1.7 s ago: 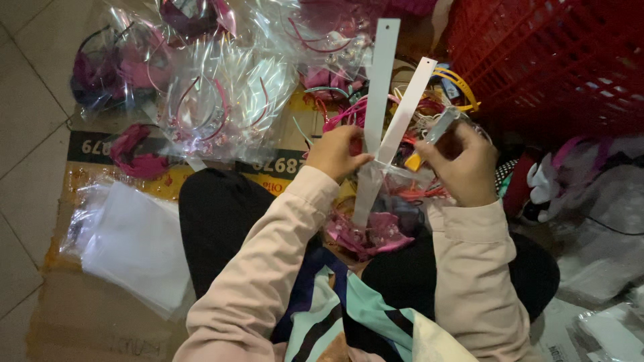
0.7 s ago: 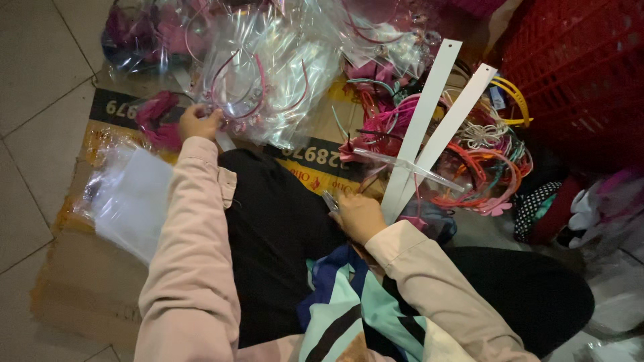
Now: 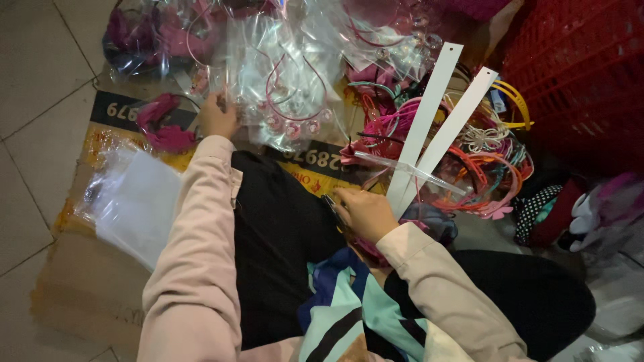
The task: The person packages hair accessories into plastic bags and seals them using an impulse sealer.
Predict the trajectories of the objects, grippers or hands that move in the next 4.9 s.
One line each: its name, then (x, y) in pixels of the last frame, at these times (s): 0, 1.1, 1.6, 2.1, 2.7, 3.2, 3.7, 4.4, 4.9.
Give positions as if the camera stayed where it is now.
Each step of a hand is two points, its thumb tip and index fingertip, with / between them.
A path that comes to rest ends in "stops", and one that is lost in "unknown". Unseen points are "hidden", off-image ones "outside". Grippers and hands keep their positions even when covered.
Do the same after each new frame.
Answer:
clear bag with blue beaded headband: hidden (252, 136) (326, 176) (378, 180) (370, 206) (360, 211) (356, 222) (356, 230) (366, 213)
clear bag with pink beaded headband: (292, 93) (247, 80) stops
left hand: (232, 102)/(224, 94) (236, 140)/(224, 135) (290, 174)/(279, 164) (337, 210)/(323, 193) (357, 201)/(366, 181) (353, 173)/(356, 164) (350, 171)/(354, 170) (348, 173)/(352, 170) (350, 171)/(355, 167)
right hand: (334, 207)/(335, 193) (429, 160)/(431, 151) (409, 174)/(413, 159) (419, 169)/(456, 136) (397, 186)/(402, 160) (400, 183)/(388, 163) (398, 190)/(386, 185) (400, 194)/(384, 182) (413, 172)/(405, 158)

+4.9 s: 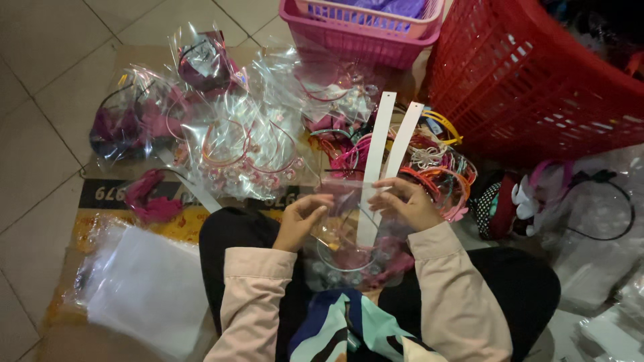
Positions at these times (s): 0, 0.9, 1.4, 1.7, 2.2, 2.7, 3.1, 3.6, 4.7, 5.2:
clear bag with blue beaded headband: (348, 239) (352, 238) (354, 236) (352, 236) (353, 234) (354, 233) (352, 233) (353, 232) (376, 221) (388, 216)
left hand: (327, 205)/(330, 201) (310, 195)/(321, 194) (333, 198)/(325, 193) (332, 196)/(322, 176) (321, 193)/(328, 191) (334, 197)/(326, 183) (328, 198)/(328, 193) (338, 202)/(329, 195) (347, 188)/(348, 183) (360, 195)/(351, 179)
right hand: (378, 195)/(370, 185) (406, 198)/(388, 193) (390, 201)/(385, 186) (390, 198)/(384, 184) (397, 195)/(385, 194) (387, 199)/(381, 189) (394, 198)/(384, 194) (394, 201)/(383, 194) (399, 190)/(401, 191) (414, 182)/(417, 184)

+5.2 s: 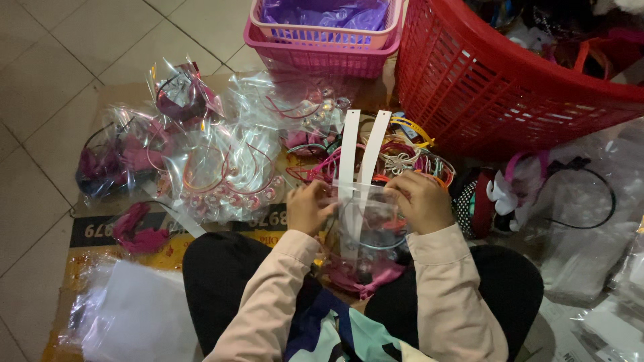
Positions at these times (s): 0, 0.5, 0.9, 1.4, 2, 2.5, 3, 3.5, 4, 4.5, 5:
small metal stapler with yellow tip: hidden (308, 258) (308, 258) (308, 258) (308, 258) (297, 251) (316, 282) (362, 180) stops
clear bag with blue beaded headband: (366, 225) (361, 224) (358, 223) (350, 227) (344, 220) (347, 209) (339, 202) (337, 219) (336, 222) (337, 220) (336, 216)
long white card strip with hole: (346, 182) (346, 177) (343, 170) (337, 160) (328, 154) (322, 155) (317, 151) (350, 156) stops
left hand: (339, 207)/(330, 192) (337, 207)/(336, 200) (326, 198)/(339, 185) (338, 197)/(334, 179) (329, 182)/(331, 176) (322, 174)/(322, 169) (315, 170)/(319, 161) (336, 190)/(339, 183) (338, 189)/(337, 183) (338, 185)/(341, 176) (339, 184)/(339, 175)
right hand: (383, 190)/(387, 191) (383, 190)/(387, 189) (376, 190)/(379, 188) (350, 192)/(356, 189) (333, 191)/(339, 185) (301, 252)/(302, 250) (325, 291)/(333, 277) (354, 184)/(366, 175) (351, 188)/(358, 181) (352, 184)/(360, 176) (351, 184)/(359, 175)

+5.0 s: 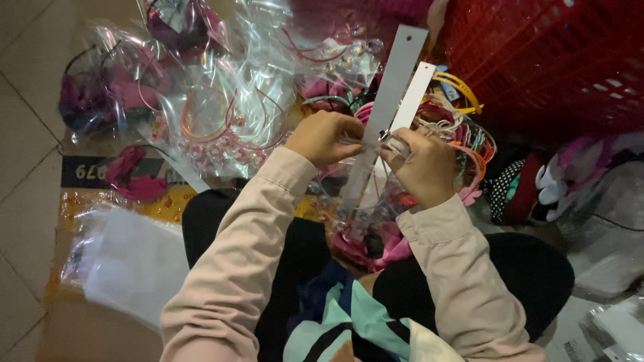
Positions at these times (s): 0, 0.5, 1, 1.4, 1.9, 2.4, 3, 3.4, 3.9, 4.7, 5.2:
small metal stapler with yellow tip: (394, 144) (452, 126) (399, 137) (389, 142) (389, 142) (390, 142) (400, 167) (344, 231) (339, 245) hidden hidden
long white card strip with hole: (380, 121) (375, 120) (376, 122) (379, 124) (377, 126) (379, 127) (369, 129) (367, 122) (370, 122) (379, 119) (379, 119)
left hand: (365, 149)/(366, 138) (361, 146)/(364, 138) (362, 148)/(364, 140) (365, 148)/(366, 139) (363, 157)/(364, 141) (373, 164)/(359, 146) (363, 150)/(355, 142) (362, 148)/(355, 141) (325, 137)/(320, 134) (204, 169)/(200, 178) (214, 163)/(208, 163)
right hand: (379, 152)/(391, 142) (450, 117)/(426, 126) (387, 142)/(403, 129) (377, 156)/(395, 132) (380, 150)/(394, 133) (379, 151)/(395, 137) (384, 179)/(399, 158) (351, 243)/(358, 229) (344, 229)/(350, 232) (341, 279)/(342, 259) (347, 276)/(347, 261)

